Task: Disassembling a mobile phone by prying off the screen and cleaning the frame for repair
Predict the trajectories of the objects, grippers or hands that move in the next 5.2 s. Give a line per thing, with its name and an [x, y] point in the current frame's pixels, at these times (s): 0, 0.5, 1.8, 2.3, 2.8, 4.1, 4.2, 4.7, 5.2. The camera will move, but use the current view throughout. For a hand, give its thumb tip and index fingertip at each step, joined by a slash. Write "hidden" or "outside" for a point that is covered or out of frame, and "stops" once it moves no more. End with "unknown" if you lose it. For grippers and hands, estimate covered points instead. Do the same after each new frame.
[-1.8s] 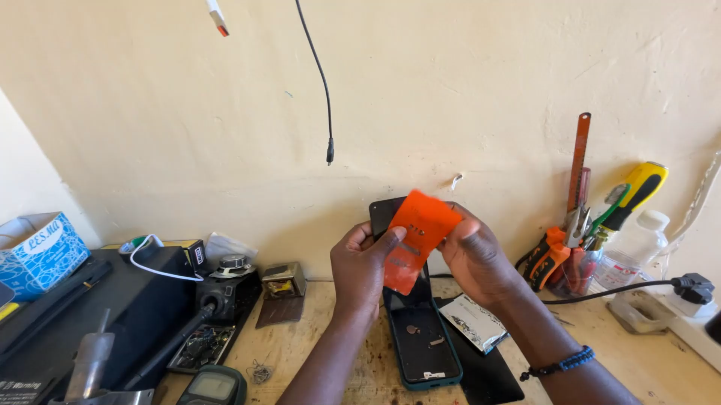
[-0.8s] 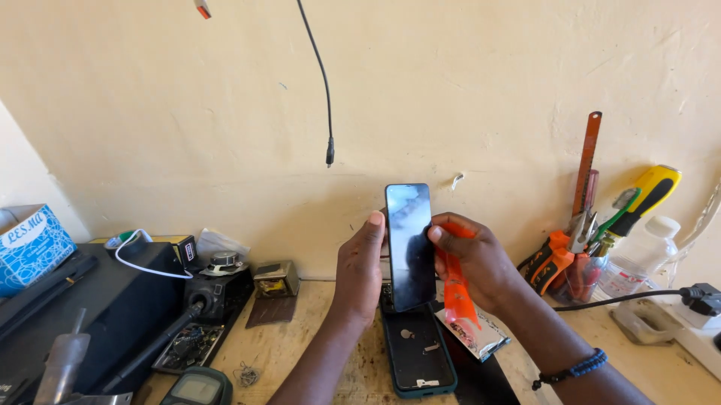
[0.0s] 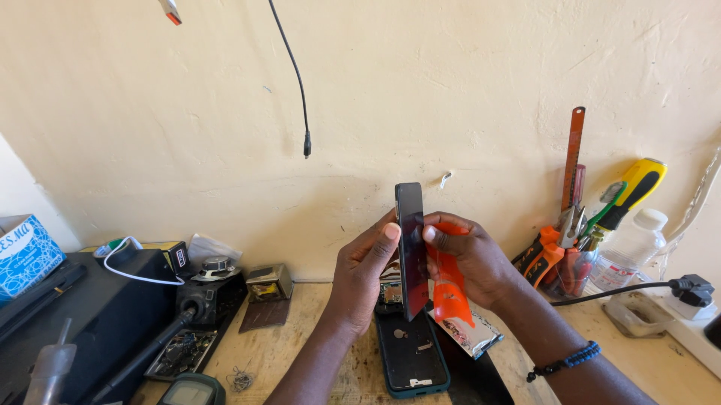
black phone screen assembly: [412, 250] [408, 237] [385, 244] [379, 241] [383, 241] [406, 251] stops
orange plastic prying sheet: [448, 279] [450, 277] [441, 223] [429, 233] [430, 231] [465, 215] [465, 215] [463, 217] [466, 223]
left hand: [397, 227]/[404, 197] [384, 221]/[387, 203] [345, 219]/[408, 227] [339, 219]/[403, 221] [351, 225]/[392, 215] [377, 234]/[428, 240] [377, 234]/[429, 241] [380, 234]/[429, 257] [385, 235]/[428, 260]
right hand: [423, 233]/[417, 229] [429, 227]/[423, 220] [429, 233]/[421, 226] [419, 241]/[408, 238] [422, 239]/[409, 236] [455, 207]/[441, 208] [457, 207]/[443, 208] stops

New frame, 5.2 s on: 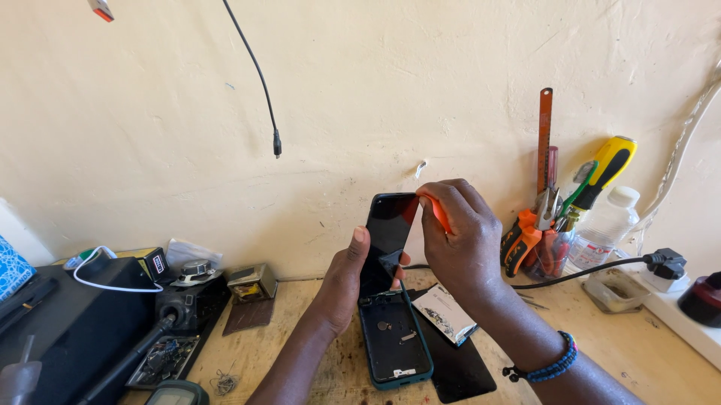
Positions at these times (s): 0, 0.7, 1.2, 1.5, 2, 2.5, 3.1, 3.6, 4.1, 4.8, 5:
black phone screen assembly: [386, 243] [387, 244] [389, 245] [390, 245] [390, 246] [389, 247] [391, 247] [386, 239] [370, 238] [380, 248] [379, 247]
orange plastic prying sheet: [439, 213] [437, 211] [434, 216] [434, 217] [435, 217] [435, 216] [437, 213] [438, 215] [444, 197] stops
left hand: [359, 230]/[407, 252] [356, 219]/[416, 257] [360, 221]/[412, 260] [365, 223]/[411, 260] [373, 226]/[408, 265] [374, 229]/[400, 269] [376, 230]/[403, 268] [361, 218]/[404, 255] [334, 213]/[397, 233] [338, 219]/[407, 243] [336, 218]/[405, 242]
right hand: [427, 196]/[417, 193] [427, 196]/[418, 192] [426, 197]/[417, 196] [427, 198]/[418, 199] [425, 197]/[419, 199] [424, 199]/[419, 201] [431, 200]/[424, 204] [433, 207]/[424, 209] [426, 197]/[419, 193] stops

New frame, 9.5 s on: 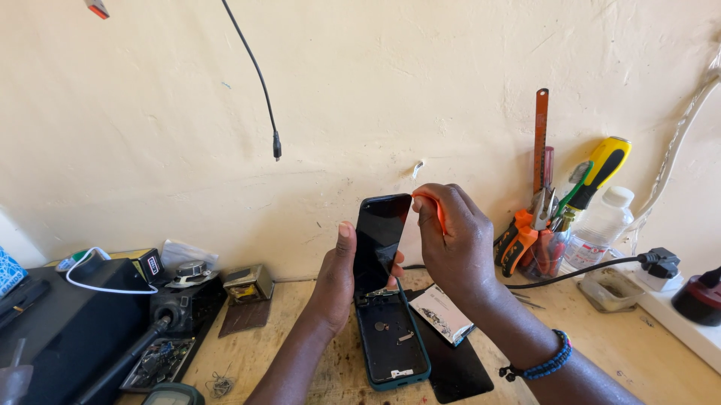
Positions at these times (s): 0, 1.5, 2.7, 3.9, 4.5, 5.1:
black phone screen assembly: [379, 244] [379, 245] [369, 245] [359, 257] stops
orange plastic prying sheet: [436, 207] [430, 213] [422, 229] [421, 222] [418, 226] [415, 227]
left hand: [340, 222]/[399, 245] [350, 228]/[396, 253] [346, 234]/[384, 250] [335, 258]/[374, 263] [330, 252]/[375, 256] [331, 244]/[375, 262]
right hand: [421, 198]/[415, 194] [420, 200]/[413, 199] [414, 212]/[406, 216] [405, 232]/[395, 234] [409, 225]/[390, 224] [407, 235]/[385, 218]

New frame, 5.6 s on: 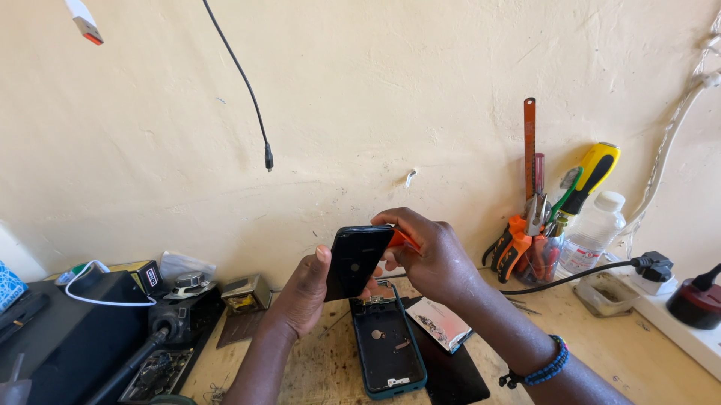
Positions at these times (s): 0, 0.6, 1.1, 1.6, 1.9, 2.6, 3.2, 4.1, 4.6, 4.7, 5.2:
orange plastic prying sheet: [403, 241] [405, 234] [414, 252] [411, 270] [412, 268] [421, 291] [420, 298] [423, 294] [433, 280] [435, 286] [430, 253]
left hand: [321, 250]/[378, 261] [314, 218]/[374, 249] [327, 218]/[382, 251] [327, 219]/[372, 243] [326, 220]/[372, 246] [332, 218]/[357, 235] [326, 223]/[359, 236] [331, 214]/[358, 236] [343, 222]/[372, 253] [347, 223]/[373, 246] [349, 229]/[371, 241]
right hand: [397, 247]/[375, 225] [391, 238]/[382, 225] [403, 239]/[396, 232] [393, 256]/[384, 248] [393, 254]/[388, 237] [392, 266]/[385, 252] [385, 272]/[386, 259] [366, 274]/[363, 252] [399, 252]/[396, 237] [405, 247]/[400, 234] [410, 224]/[405, 217]

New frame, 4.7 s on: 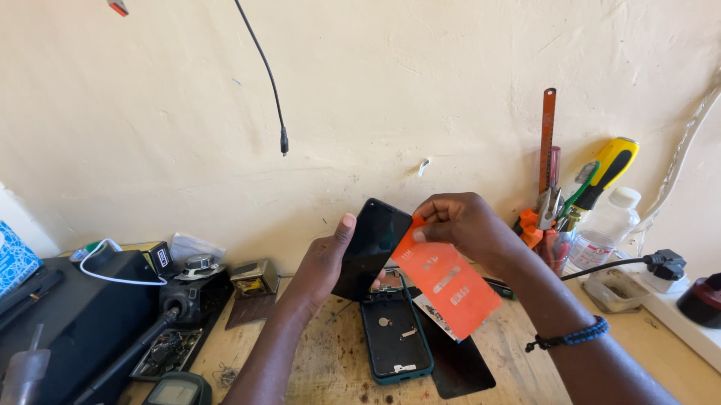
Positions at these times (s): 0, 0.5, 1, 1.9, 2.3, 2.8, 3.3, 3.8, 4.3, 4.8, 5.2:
orange plastic prying sheet: [444, 277] [440, 244] [435, 242] [411, 245] [406, 247] [403, 242] [397, 232] [390, 229] stops
left hand: [360, 210]/[383, 235] [361, 216]/[381, 230] [365, 222]/[388, 265] [349, 234]/[377, 241] [337, 231]/[354, 223] [352, 236]/[379, 264] [353, 237]/[371, 257] [362, 237]/[368, 268] [366, 235]/[365, 269] [365, 237]/[363, 268] [363, 241]/[360, 267]
right hand: [415, 237]/[411, 224] [420, 214]/[416, 207] [419, 210]/[413, 206] [402, 216]/[391, 220] [401, 217]/[387, 225] [394, 221]/[385, 223] [395, 218]/[389, 222] [395, 221]/[387, 226] stops

